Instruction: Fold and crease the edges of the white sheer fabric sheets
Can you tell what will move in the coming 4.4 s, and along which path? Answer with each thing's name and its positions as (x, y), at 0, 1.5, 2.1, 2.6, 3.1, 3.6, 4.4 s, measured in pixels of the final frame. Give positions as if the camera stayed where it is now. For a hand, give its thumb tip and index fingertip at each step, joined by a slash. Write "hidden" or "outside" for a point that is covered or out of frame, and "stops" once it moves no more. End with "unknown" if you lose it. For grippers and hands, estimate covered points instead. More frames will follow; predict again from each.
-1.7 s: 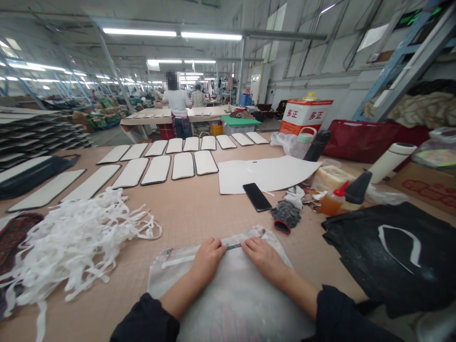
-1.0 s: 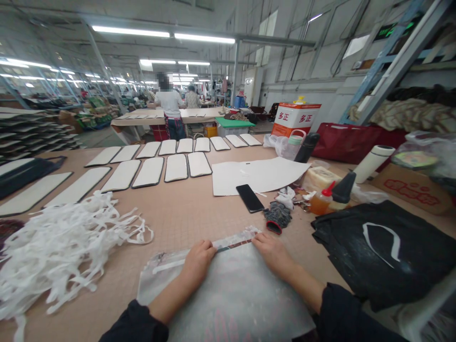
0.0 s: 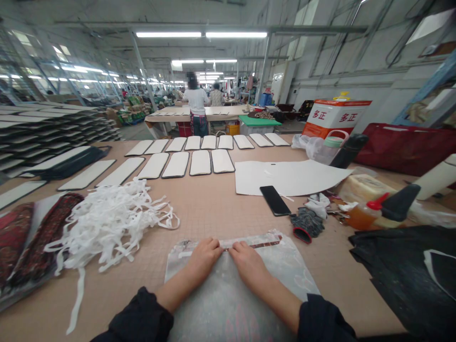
left hand: (221, 253)/(221, 256) (187, 265)/(189, 264) (181, 271)/(185, 271) (179, 270)/(184, 269) (180, 271)/(182, 273) (182, 266)/(198, 255) (172, 269)/(172, 263)
right hand: (236, 255)/(231, 256) (201, 256)/(197, 261) (192, 267)/(191, 269) (185, 271)/(182, 271) (228, 265)/(219, 262) (250, 259)/(245, 253) (196, 257)/(192, 258)

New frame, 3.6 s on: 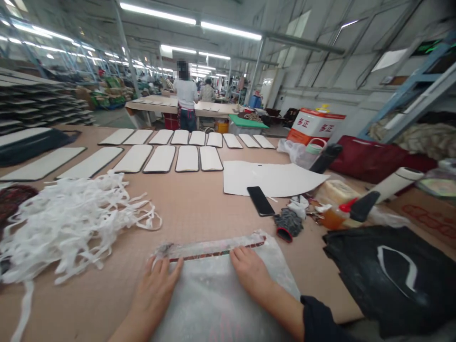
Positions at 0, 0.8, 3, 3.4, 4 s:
white-backed fabric sheet with red floral face: (214, 299) (208, 306) hidden (252, 293) (229, 317)
left hand: (162, 274)/(181, 260) (150, 277)/(151, 270) unknown
right hand: (237, 261)/(231, 256) (180, 262)/(175, 264) unknown

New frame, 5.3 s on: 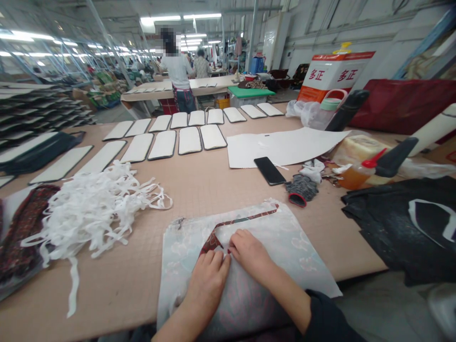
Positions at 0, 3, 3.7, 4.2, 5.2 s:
white-backed fabric sheet with red floral face: (242, 280) (235, 262) (231, 269) stops
left hand: (224, 267)/(229, 257) (232, 224)/(229, 221) (207, 274)/(214, 268) (138, 212)/(148, 200) (226, 197)/(226, 198)
right hand: (232, 246)/(231, 248) (339, 239)/(317, 221) (256, 260)/(251, 253) (163, 212)/(161, 212) (247, 220)/(247, 226)

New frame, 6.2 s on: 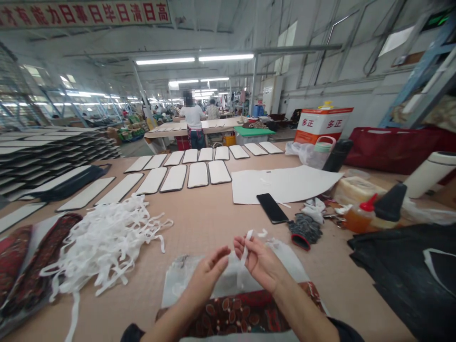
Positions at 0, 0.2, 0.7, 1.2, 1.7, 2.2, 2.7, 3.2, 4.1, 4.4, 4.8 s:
white tape strip: (244, 258) (238, 257) (218, 266) (218, 265) (219, 265) (222, 262) (221, 261) (228, 259) (234, 256) stops
left hand: (227, 257)/(226, 248) (233, 273)/(232, 283) (183, 277)/(183, 283) (177, 275)/(176, 282) (176, 276)/(177, 280) (179, 284)/(192, 269) (184, 276)/(204, 265) (231, 267)/(240, 261) (236, 264)/(246, 255) (239, 264)/(250, 255) (241, 265)/(251, 255)
right hand: (243, 240)/(246, 238) (249, 237)/(251, 233) (247, 257)/(247, 257) (246, 259)/(246, 261) (246, 259)/(246, 261) (247, 256)/(247, 257) (248, 255)/(246, 256) (262, 251)/(259, 252) (277, 248)/(278, 252) (277, 247)/(277, 250) (279, 247)/(280, 248)

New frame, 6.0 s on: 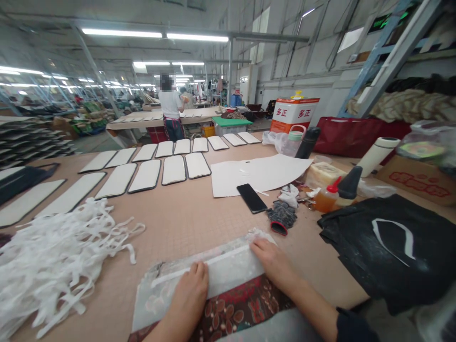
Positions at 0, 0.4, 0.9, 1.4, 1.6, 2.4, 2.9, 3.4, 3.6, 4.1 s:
white-backed fabric sheet with red floral face: (221, 270) (221, 270) (241, 269) (253, 261) (256, 259) (258, 260) (257, 262) (251, 259) stops
white tape strip: (208, 262) (214, 260) (220, 256) (221, 248) (223, 246) (225, 247) (225, 249) stops
left hand: (197, 280)/(207, 267) (146, 307)/(164, 290) (235, 250)/(238, 248) (253, 239)/(252, 238) (254, 238)/(254, 238) (261, 238)/(262, 240) (259, 241)/(262, 239) stops
right hand: (257, 256)/(248, 252) (268, 255)/(255, 249) (273, 244)/(269, 242) (274, 241)/(273, 240) (269, 238)/(266, 226) (268, 235)/(263, 225) (264, 231)/(263, 233) (264, 231)/(262, 232) stops

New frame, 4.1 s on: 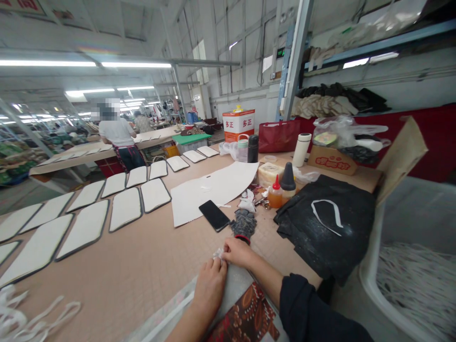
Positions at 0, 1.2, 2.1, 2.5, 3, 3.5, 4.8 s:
white-backed fabric sheet with red floral face: (212, 299) (204, 312) (182, 337) outside outside outside outside
white tape strip: (187, 298) (190, 297) (171, 312) (164, 323) (158, 326) (151, 336) hidden
left hand: (221, 272)/(227, 262) (198, 303)/(205, 295) (169, 331)/(174, 334) outside outside outside outside
right hand: (225, 255)/(226, 253) (226, 280)/(221, 278) (196, 313)/(196, 312) (184, 328)/(183, 325) (177, 326)/(178, 328) outside outside

